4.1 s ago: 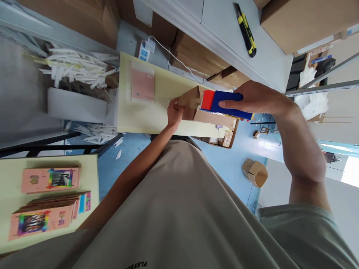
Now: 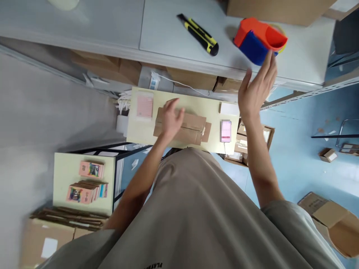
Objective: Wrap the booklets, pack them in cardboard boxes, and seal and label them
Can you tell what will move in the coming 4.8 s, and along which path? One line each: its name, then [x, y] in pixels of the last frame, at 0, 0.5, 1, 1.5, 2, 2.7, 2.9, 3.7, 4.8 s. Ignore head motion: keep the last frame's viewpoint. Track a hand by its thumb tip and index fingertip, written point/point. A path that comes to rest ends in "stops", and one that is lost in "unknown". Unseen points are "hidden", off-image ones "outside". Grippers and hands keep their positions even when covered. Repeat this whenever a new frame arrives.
brown cardboard box: [185, 127] [180, 126] [177, 128] [183, 118] [182, 123] [184, 118] [185, 120] [184, 122] [185, 116]
left hand: [183, 108]/[180, 100] [170, 126]/[159, 125] [157, 121]/[154, 129] [157, 134]/[160, 131] [161, 118]/[163, 116] [165, 119]/[160, 116] unknown
right hand: [246, 73]/[260, 57] [193, 129]/[202, 131] [202, 130]/[201, 132] [201, 139]/[203, 139] [208, 124]/[208, 122] [204, 131]/[207, 129] [207, 133]/[211, 129] [202, 108]/[201, 97] [201, 121]/[206, 112]

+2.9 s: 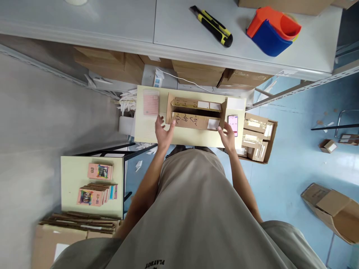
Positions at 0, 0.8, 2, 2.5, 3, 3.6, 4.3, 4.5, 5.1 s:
pink booklet in white wrap: [151, 103] [151, 103] [151, 103] [149, 99] [141, 95] [190, 101] [196, 112] [194, 115] [193, 116]
right hand: [219, 126]/[221, 122] [213, 102]/[211, 90] [213, 113]/[217, 105] [204, 117]/[205, 115] [181, 108]/[177, 107] [205, 109]/[196, 105] [206, 109]/[200, 107] [205, 112]/[200, 111] [214, 100]/[214, 95]

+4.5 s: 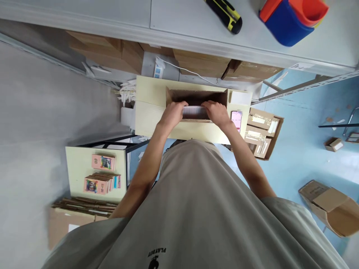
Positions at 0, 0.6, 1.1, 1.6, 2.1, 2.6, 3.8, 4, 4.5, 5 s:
brown cardboard box: [197, 105] [198, 107] [197, 111] [196, 111] [196, 113] [195, 112] [203, 114] stops
blue and orange tape dispenser: [293, 18] [293, 18] [293, 18] [293, 18] [293, 18] [293, 18] [293, 18] [293, 18] [291, 11] [219, 109]
left hand: [183, 109]/[188, 107] [177, 119]/[175, 103] [189, 133]/[188, 115] [188, 126]/[178, 115] [185, 122]/[173, 108] [177, 111]/[173, 106] [180, 106]/[179, 107] [192, 93]/[194, 92] [244, 67]/[249, 63] [208, 121]/[206, 120]
right hand: [207, 108]/[201, 107] [217, 95]/[218, 89] [214, 89]/[214, 89] [218, 88]/[214, 93] [214, 107]/[210, 104] [212, 114]/[213, 108] [225, 115]/[219, 113] [243, 99]/[240, 92] [284, 8]/[279, 20] [210, 120]/[212, 113]

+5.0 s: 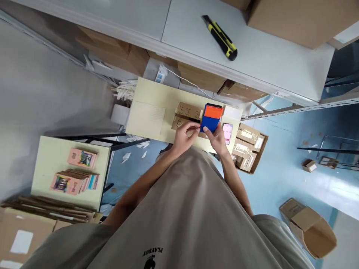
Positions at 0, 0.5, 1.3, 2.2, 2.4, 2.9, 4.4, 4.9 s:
brown cardboard box: [191, 120] [191, 120] [191, 120] [187, 119] [188, 118] [188, 121] [198, 123] [197, 124]
blue and orange tape dispenser: [211, 119] [186, 123] [176, 133] [182, 115] [183, 115] [181, 120] [219, 128] [240, 136]
left hand: [200, 129]/[199, 127] [171, 122]/[176, 121] [165, 118]/[166, 124] [179, 116]/[180, 117] [178, 118]/[176, 111] [184, 124]/[183, 117] [177, 116]/[176, 117] [177, 116]/[175, 116]
right hand: [203, 127]/[205, 122] [179, 129]/[189, 128] [165, 131]/[184, 138] [167, 111]/[189, 118] [168, 111]/[189, 117] [166, 117]/[186, 116] [213, 127]/[220, 126] [233, 134]/[242, 136]

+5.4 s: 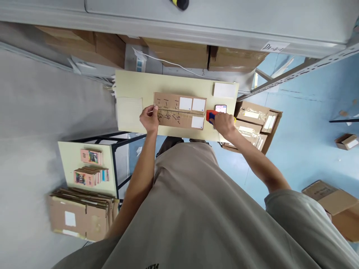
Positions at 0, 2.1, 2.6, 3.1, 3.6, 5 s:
brown cardboard box: [179, 112] [179, 112] [169, 99] [168, 102] stops
left hand: [155, 105]/[155, 106] [158, 106]/[160, 112] [149, 118]/[152, 113] [141, 106]/[142, 101] [211, 99]/[212, 95] [212, 91]/[213, 92]

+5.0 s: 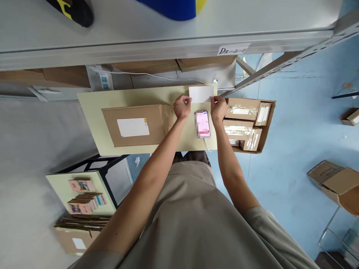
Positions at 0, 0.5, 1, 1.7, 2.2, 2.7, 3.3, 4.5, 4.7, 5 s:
white label with yellow mark: [201, 94] [214, 93] [219, 92] [196, 120] [161, 142] [101, 162] [28, 177] [44, 178] [59, 172] [47, 174]
left hand: [189, 98]/[190, 98] [211, 105]/[213, 99] [213, 103]/[215, 89] [183, 138]/[185, 136] [156, 165]/[155, 165] [90, 189]/[101, 181] [47, 190]/[49, 188] [45, 116]/[31, 111] unknown
right hand: [212, 95]/[211, 98] [219, 87]/[219, 90] [229, 87]/[225, 95] [211, 112]/[214, 124] [174, 128]/[184, 135] [108, 151]/[131, 146] [40, 190]/[48, 187] [45, 187]/[59, 187] [63, 181]/[73, 182] [56, 180]/[56, 181]

